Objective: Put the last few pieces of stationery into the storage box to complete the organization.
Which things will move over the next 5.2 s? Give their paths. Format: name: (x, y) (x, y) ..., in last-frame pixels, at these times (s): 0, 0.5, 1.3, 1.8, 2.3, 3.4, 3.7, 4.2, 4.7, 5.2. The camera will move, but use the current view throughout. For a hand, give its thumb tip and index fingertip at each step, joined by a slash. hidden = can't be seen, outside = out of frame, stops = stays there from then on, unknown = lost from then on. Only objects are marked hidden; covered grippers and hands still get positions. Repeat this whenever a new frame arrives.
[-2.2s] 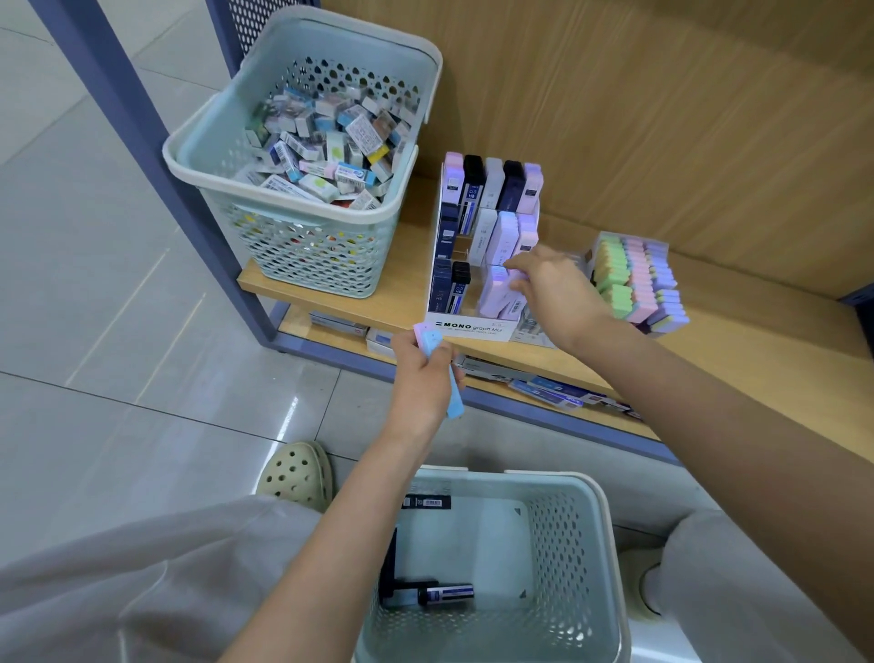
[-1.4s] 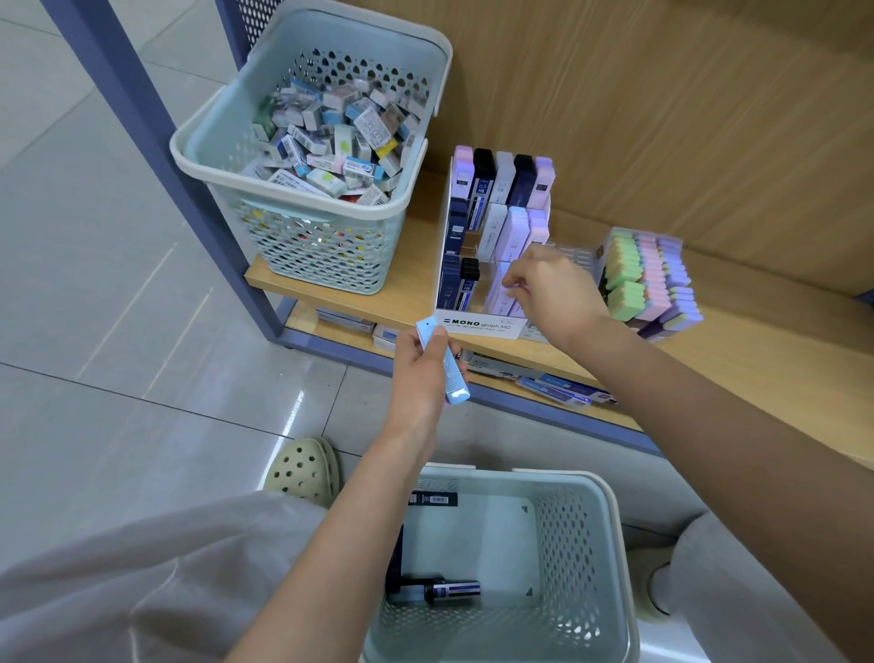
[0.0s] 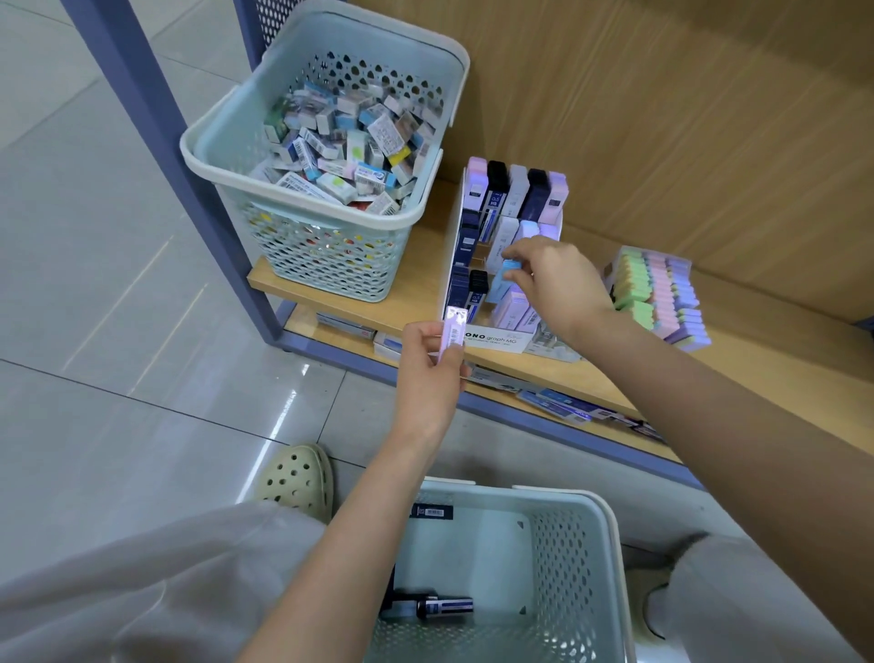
light blue pencil lead case: (504, 279) (495, 283) (492, 280) (492, 280) (492, 280) hidden hidden (497, 292) stops
pink pencil lead case: (452, 334) (458, 350) (550, 271) (510, 258) (496, 287) (500, 292) (502, 295) hidden hidden hidden
left hand: (457, 338)/(452, 323) (466, 343)/(457, 325) (471, 241)/(469, 203) (461, 237)/(474, 217) (460, 238)/(474, 216) (469, 257)/(482, 208) (471, 268)/(487, 212) (459, 260)/(479, 203) (461, 261)/(478, 203) (459, 356)/(487, 323)
right hand: (510, 266)/(506, 247) (506, 269)/(493, 241) (556, 258)/(557, 259) (517, 231)/(514, 238) (501, 271)/(497, 257) (522, 281)/(509, 257) (524, 297)/(513, 258) (517, 272)/(504, 265) (496, 278)/(492, 270) (549, 405)/(540, 388)

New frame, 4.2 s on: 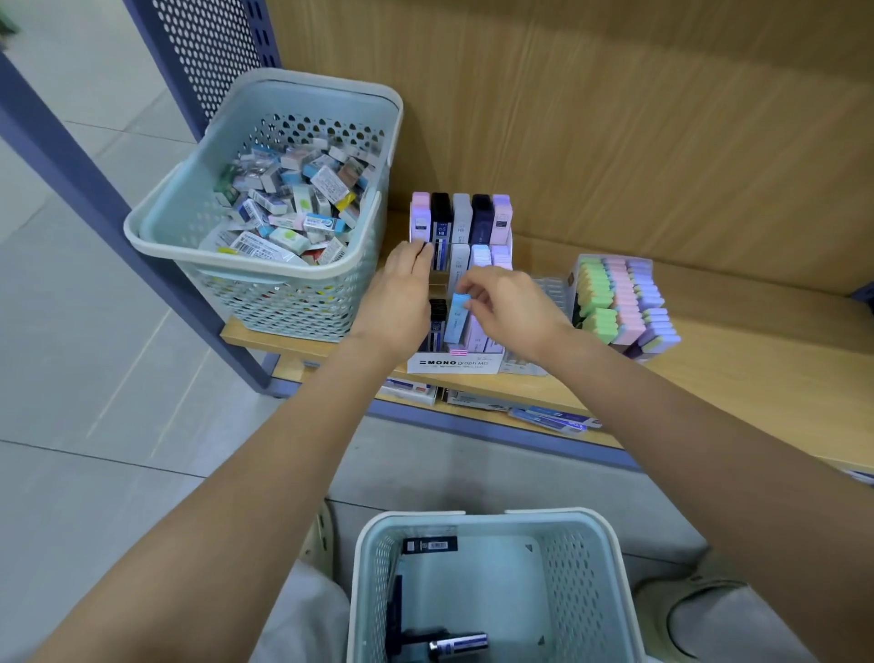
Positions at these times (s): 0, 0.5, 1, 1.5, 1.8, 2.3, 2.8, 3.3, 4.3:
blue-striped black lead case: (459, 644) (459, 644) (459, 644) (459, 644) (459, 644) (477, 627) (450, 551) (383, 554) (374, 598)
blue-striped black lead case: (420, 651) (420, 651) (420, 651) (420, 651) (420, 651) (420, 651) (420, 651) (414, 656) (376, 618)
left hand: (414, 292)/(426, 234) (417, 292)/(425, 235) (415, 390)/(440, 353) (435, 580)/(447, 537) (429, 574)/(439, 520) (424, 585)/(432, 558) (454, 538)/(466, 551) (390, 546)/(407, 549) (388, 606)/(405, 599)
right hand: (471, 297)/(460, 290) (452, 304)/(451, 297) (514, 427)/(505, 410) (491, 621)/(477, 596) (477, 632)/(463, 609) (490, 623)/(490, 622) (473, 595)/(466, 589) (438, 631)/(427, 615) (398, 656)/(384, 656)

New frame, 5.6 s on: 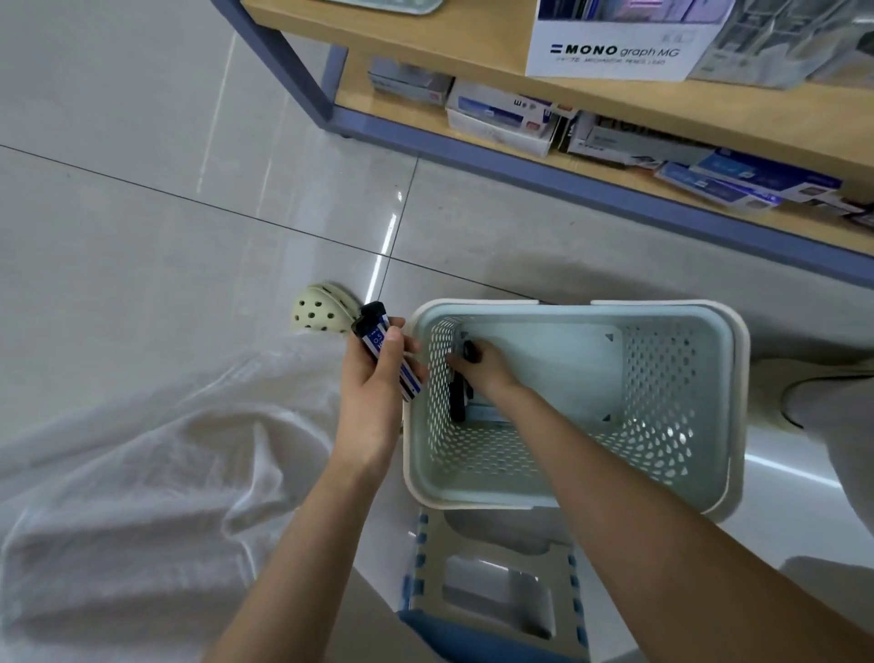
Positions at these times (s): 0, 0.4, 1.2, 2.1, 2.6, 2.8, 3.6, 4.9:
blue-striped black lead case: (388, 355) (387, 369) (472, 400) (450, 403) (367, 333) (379, 319) (364, 319) hidden
black lead case with barcode: (471, 353) (467, 369) (530, 390) (473, 377) (390, 329) (400, 317) (384, 322) (434, 384)
navy pencil lead case: (457, 398) (457, 398) (457, 398) (457, 398) (457, 398) (457, 398) (465, 373) (488, 550)
light blue pencil lead case: hidden hidden (501, 421) (481, 445) (409, 395) (417, 382) (406, 374) hidden
light blue pencil lead case: (482, 411) (482, 411) (482, 411) (482, 411) (485, 416) (479, 419) (492, 351) (503, 389)
clear pencil lead case: hidden hidden (505, 346) hidden hidden (419, 320) (401, 310) (459, 366)
left hand: (390, 325)/(405, 322) (389, 336)/(405, 334) (487, 357)/(505, 351) (492, 391)/(489, 365) (407, 338)/(407, 314) (416, 329)/(414, 309) (400, 326)/(398, 314) (453, 382)/(464, 369)
right hand: (442, 354)/(450, 351) (446, 368)/(446, 383) (504, 357)/(498, 345) (478, 332)/(457, 314) (504, 414)/(496, 396) (480, 422)/(486, 409) (467, 361)/(499, 359) (487, 397)/(484, 393)

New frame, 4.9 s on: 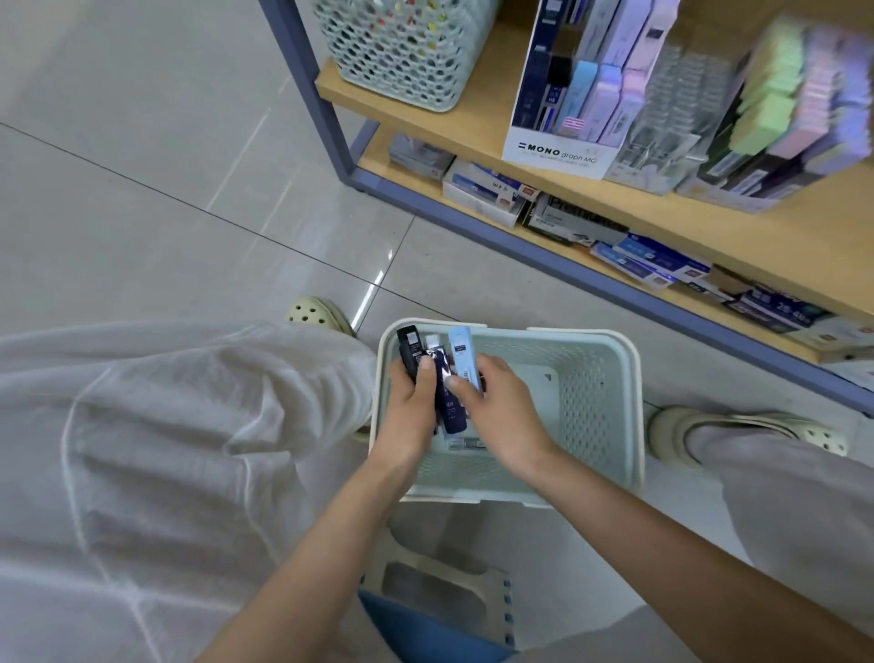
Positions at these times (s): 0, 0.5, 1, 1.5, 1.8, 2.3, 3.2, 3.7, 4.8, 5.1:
black lead case with barcode: (411, 354) (414, 360) (386, 339) (408, 312) (418, 323) (454, 311) (568, 178) (576, 144) outside outside
navy pencil lead case: (448, 392) (429, 425) (410, 346) (454, 273) (462, 296) (505, 321) (656, 138) (663, 102) outside outside
light blue pencil lead case: (464, 358) (443, 389) (415, 367) (436, 338) (447, 354) (491, 354) (618, 209) (639, 170) outside outside
clear pencil lead case: (433, 342) (430, 339) (405, 321) (427, 296) (438, 307) (480, 293) (596, 156) (603, 118) outside outside
clear pencil lead case: (467, 443) (467, 443) (467, 443) (479, 404) (498, 380) (582, 341) (748, 92) hidden hidden hidden
left hand: (427, 350)/(435, 348) (454, 359)/(443, 351) (425, 342)/(409, 325) (444, 320)/(429, 299) (456, 330)/(440, 315) (500, 327)/(482, 307) (625, 190)/(596, 160) (644, 148)/(610, 131) outside outside
right hand: (451, 371)/(448, 372) (426, 407)/(435, 396) (486, 426)/(481, 417) (482, 419)/(483, 407) (499, 398)/(501, 389) (542, 336)/(541, 319) (723, 104)/(715, 98) (690, 84)/(681, 62) outside outside

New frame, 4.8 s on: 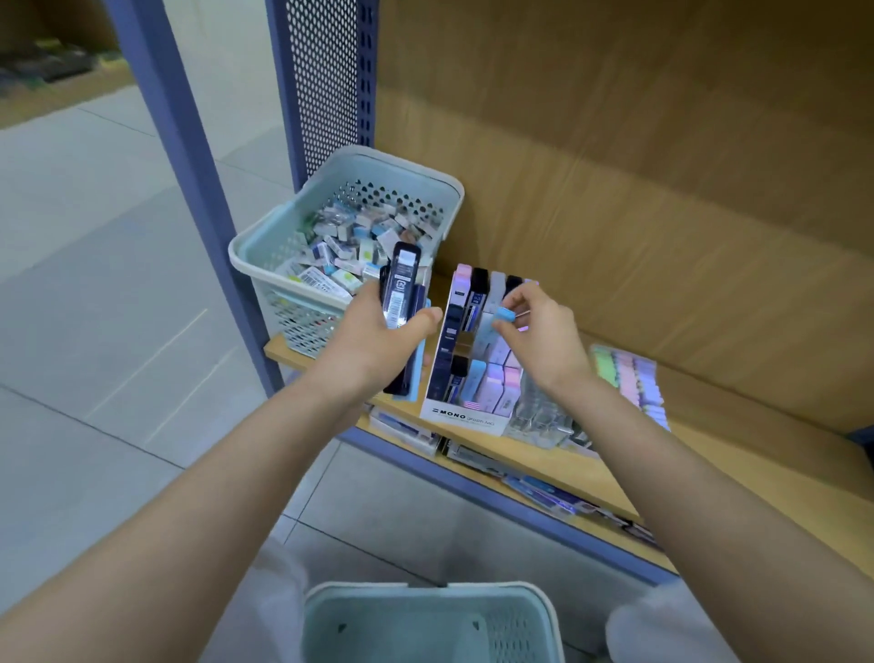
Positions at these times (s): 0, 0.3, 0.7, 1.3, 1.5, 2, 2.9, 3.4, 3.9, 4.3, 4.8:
blue-striped black lead case: hidden hidden hidden hidden hidden hidden hidden (446, 337) (392, 297) (390, 287) (374, 282)
black lead case with barcode: (400, 290) (396, 269) (424, 280) (414, 280) (411, 279) (409, 276) (434, 316) (461, 334) (408, 301) (407, 291) (392, 283)
navy pencil lead case: (417, 303) (410, 282) (438, 288) (430, 288) (427, 287) (426, 285) (444, 356) (487, 368) (535, 357) (477, 359) (454, 365)
light blue pencil lead case: (417, 366) (416, 351) (442, 362) (433, 356) (430, 354) (430, 352) (452, 387) (468, 422) (424, 359) (426, 351) (409, 345)
light blue pencil lead case: (492, 325) (487, 349) (476, 375) (476, 377) (475, 378) (475, 372) hidden hidden (474, 377) stops
clear pencil lead case: (425, 278) (433, 273) (443, 267) (436, 269) (432, 267) (432, 266) (458, 306) (478, 333) (427, 294) (426, 283) (409, 277)
left hand: (442, 299)/(426, 295) (430, 274)/(416, 273) (456, 284)/(445, 283) (451, 283)/(440, 282) (449, 282)/(436, 282) (448, 278)/(437, 277) (485, 313)/(485, 324) (481, 341)/(484, 336) (432, 304)/(422, 299) (429, 294)/(422, 293) (415, 286)/(410, 283)
right hand: (496, 316)/(504, 309) (487, 332)/(489, 323) (484, 357)/(487, 348) (478, 356)/(478, 346) (477, 364)/(474, 345) (472, 372)/(467, 340) (481, 334)/(480, 294) (479, 381)/(500, 324) (537, 340)/(526, 331) (474, 360)/(470, 345) (451, 358)/(442, 343)

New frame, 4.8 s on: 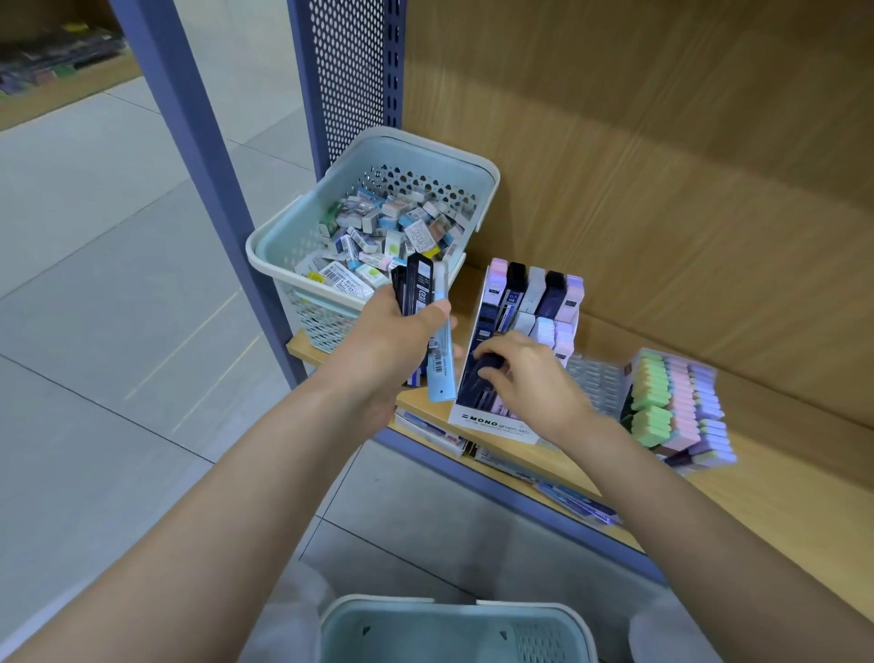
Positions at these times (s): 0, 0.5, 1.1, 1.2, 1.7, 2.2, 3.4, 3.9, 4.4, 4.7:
blue-striped black lead case: (400, 286) (401, 283) (402, 282) (402, 282) (415, 294) (414, 295) (421, 294) (444, 314) (421, 294) (433, 297)
black lead case with barcode: (421, 287) (421, 284) (422, 284) (424, 284) (434, 294) (433, 292) (442, 291) (469, 312) (444, 287) (456, 290)
navy pencil lead case: (486, 372) (506, 319) (500, 330) (500, 331) (502, 333) stops
light blue pencil lead case: (440, 357) (443, 354) (444, 355) (445, 355) (460, 358) (529, 340) (519, 344) (522, 341) stops
clear pencil lead case: (440, 280) (441, 278) (442, 276) (443, 277) (454, 286) (454, 293) (461, 290) (481, 333) (525, 304) (552, 338)
left hand: (447, 291)/(441, 286) (449, 287)/(439, 282) (449, 288)/(442, 285) (448, 288)/(442, 285) (459, 302)/(455, 296) (456, 304)/(454, 300) (464, 301)/(457, 296) (490, 323)/(490, 315) (470, 296)/(456, 302) (484, 296)/(463, 307)
right hand: (483, 363)/(473, 347) (516, 310)/(511, 296) (513, 317)/(504, 303) (514, 316)/(507, 302) (446, 353)/(445, 291) (530, 317)/(549, 291) (525, 322)/(524, 313) (495, 285)/(480, 284) (552, 301)/(553, 282) (568, 329)/(567, 316)

